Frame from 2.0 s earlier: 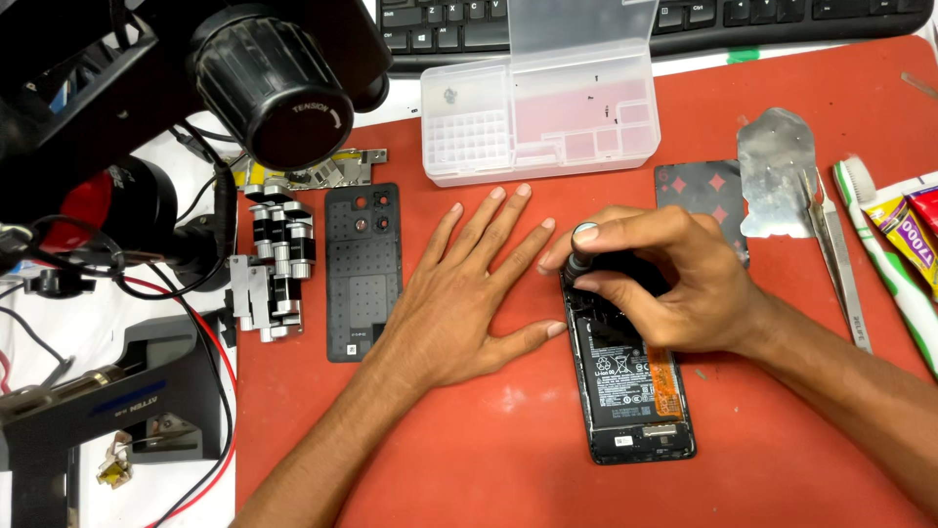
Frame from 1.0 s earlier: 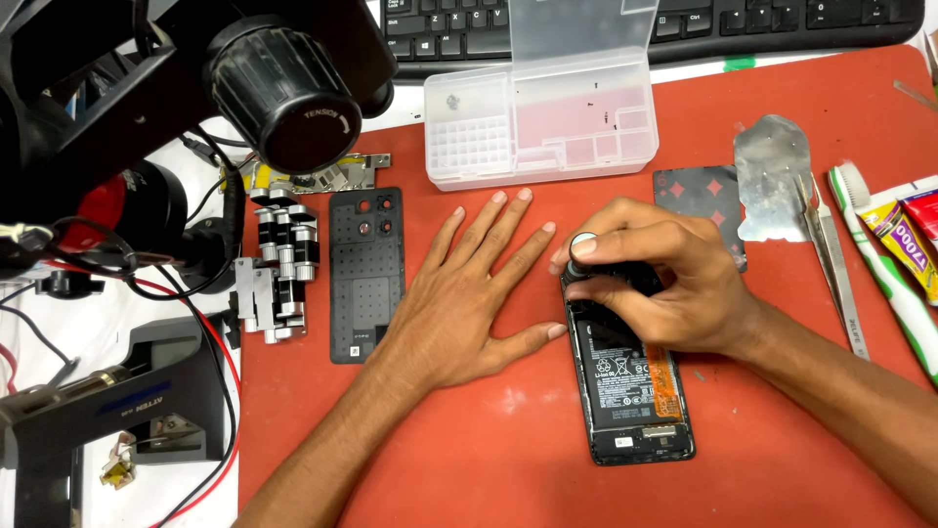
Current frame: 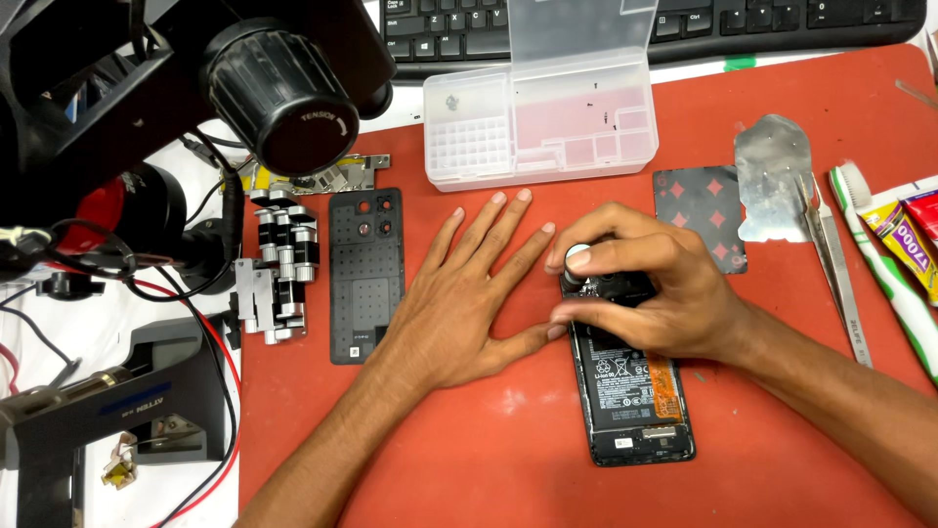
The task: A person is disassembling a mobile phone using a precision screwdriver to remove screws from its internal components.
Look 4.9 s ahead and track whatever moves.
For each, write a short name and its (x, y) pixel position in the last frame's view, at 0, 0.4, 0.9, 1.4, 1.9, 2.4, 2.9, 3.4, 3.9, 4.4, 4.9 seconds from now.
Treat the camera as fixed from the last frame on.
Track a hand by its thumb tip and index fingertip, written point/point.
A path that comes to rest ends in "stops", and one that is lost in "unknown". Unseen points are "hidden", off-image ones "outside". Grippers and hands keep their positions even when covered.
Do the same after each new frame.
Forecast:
black precision screwdriver: (576, 274) (579, 255) (582, 251) (586, 249) (584, 249) (586, 250) (609, 223) (717, 89) stops
right hand: (557, 314)/(585, 265) (576, 280)/(584, 229) (581, 275)/(593, 222) (582, 270)/(598, 219) (580, 273)/(595, 220) (580, 276)/(596, 222) (591, 250)/(639, 185) (678, 90)/(814, 50) (674, 91)/(795, 58) stops

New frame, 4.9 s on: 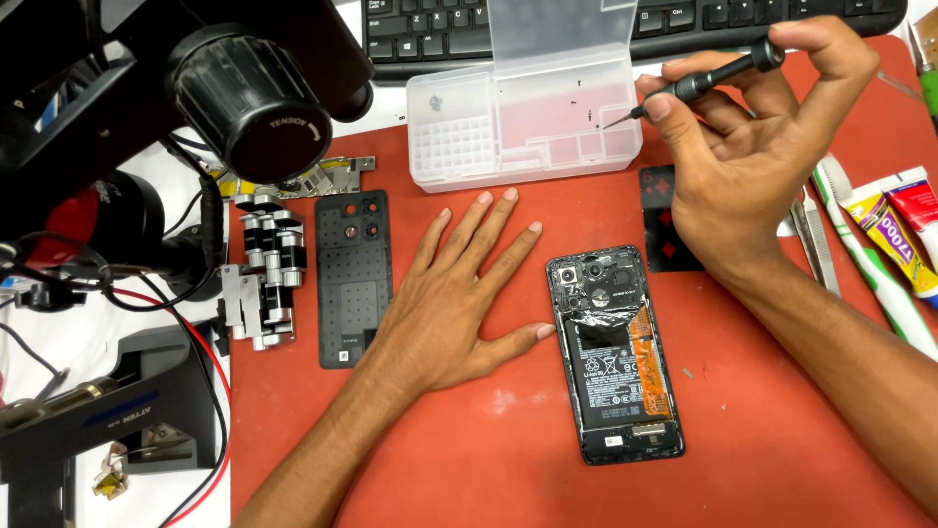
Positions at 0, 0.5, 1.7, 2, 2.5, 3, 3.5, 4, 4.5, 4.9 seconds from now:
black precision screwdriver: (692, 87) (610, 207) (585, 280) (582, 291) (579, 282) (575, 277) (578, 272) (559, 259) (563, 255) (552, 262)
opened smartphone with exposed battery: (614, 355) (614, 355) (614, 355) (613, 358) (613, 357) (611, 354) (613, 350) (599, 336) stops
right hand: (657, 85)/(771, 50) (582, 235)/(647, 142) (553, 321)/(606, 256) (557, 335)/(603, 271) (551, 320)/(592, 269) (551, 323)/(584, 260) (550, 310)/(590, 251) (538, 306)/(565, 241) (545, 294)/(577, 233) (569, 266)/(558, 242)

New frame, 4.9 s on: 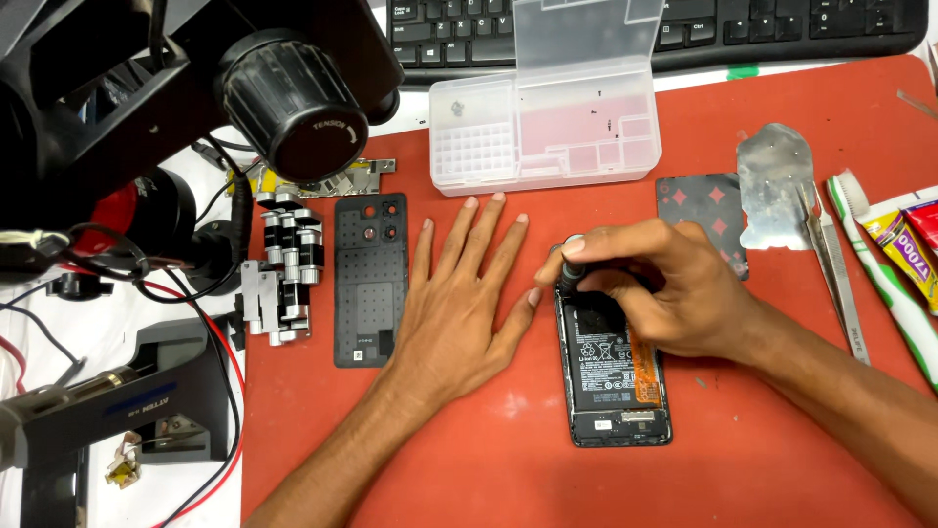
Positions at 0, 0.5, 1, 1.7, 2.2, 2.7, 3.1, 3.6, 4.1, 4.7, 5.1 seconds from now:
right hand: (587, 272)/(579, 248) (580, 291)/(598, 249) (570, 298)/(591, 249) (582, 283)/(572, 264) (577, 290)/(567, 269) (576, 293)/(568, 260) (577, 282)/(570, 256) (565, 308)/(581, 264) (563, 312)/(586, 259) (559, 309)/(580, 272) (557, 312)/(579, 270)

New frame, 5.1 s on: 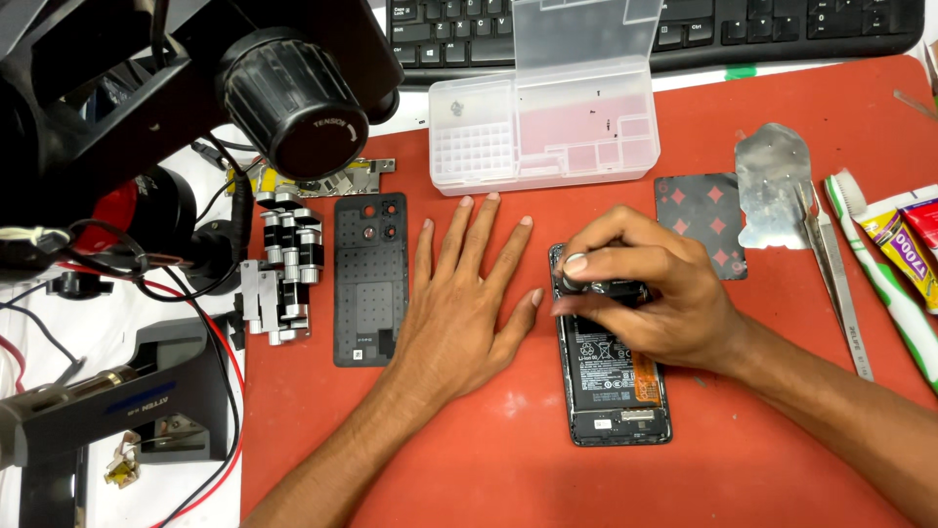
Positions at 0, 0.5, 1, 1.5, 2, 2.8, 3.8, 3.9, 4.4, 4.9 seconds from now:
black precision screwdriver: (572, 279) (573, 269) (580, 259) (634, 190) (700, 108) (709, 105) (657, 201) (654, 207) (643, 211) (659, 213)
left hand: (539, 294)/(529, 220) (539, 293)/(529, 219) (538, 294)/(530, 219) (539, 296)/(529, 219) (539, 294)/(529, 221) (539, 294)/(529, 219) (540, 295)/(535, 222) (540, 295)/(540, 224) (537, 295)/(552, 230) (539, 295)/(553, 234)
right hand: (556, 311)/(578, 268) (560, 300)/(580, 258) (592, 272)/(591, 233) (626, 206)/(687, 148) (682, 112)/(794, 85) (689, 112)/(793, 76) (634, 216)/(698, 150) (630, 221)/(690, 157) (615, 232)/(678, 166) (634, 226)/(695, 168)

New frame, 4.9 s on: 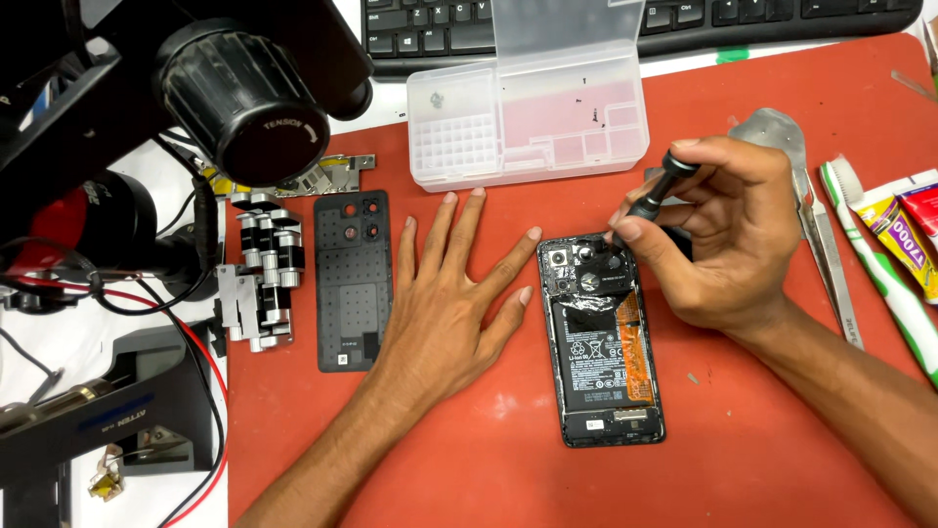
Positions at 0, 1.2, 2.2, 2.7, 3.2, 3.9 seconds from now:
black precision screwdriver: (646, 207) (661, 228) (650, 260) (625, 241) stops
opened smartphone with exposed battery: (601, 339) (601, 339) (603, 340) (587, 326) (577, 317) (577, 319)
right hand: (621, 221)/(683, 159) (629, 233)/(693, 186) (595, 278)/(664, 244) (594, 267)/(642, 222) (587, 271)/(641, 212) (603, 274)/(656, 213)

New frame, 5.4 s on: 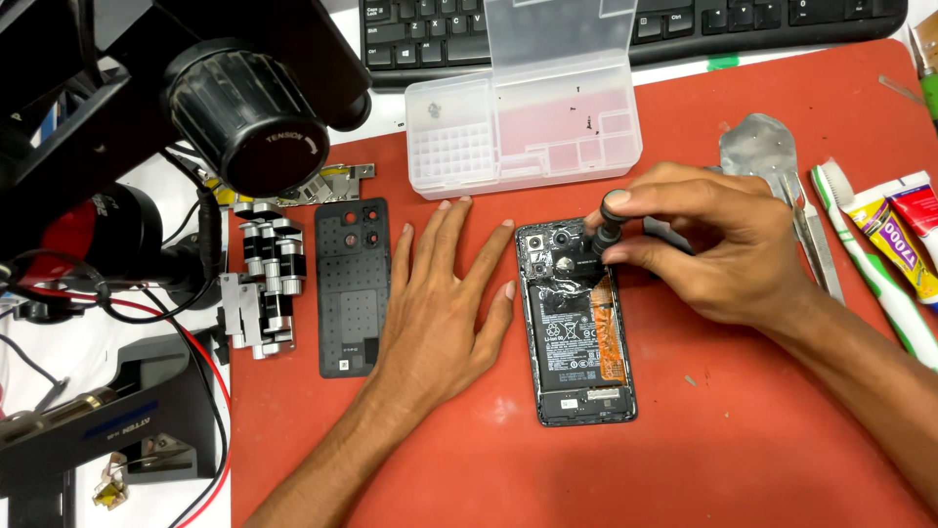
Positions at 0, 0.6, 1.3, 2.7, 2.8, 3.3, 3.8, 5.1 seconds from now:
black precision screwdriver: (607, 233) (608, 237) (605, 243) (602, 244) (602, 245) (608, 239) (608, 233) (693, 83)
right hand: (606, 259)/(618, 208) (617, 252)/(614, 213) (591, 283)/(607, 225) (599, 259)/(608, 219) (598, 274)/(607, 220) (613, 251)/(618, 219) (611, 248)/(616, 205) (661, 84)/(779, 45)

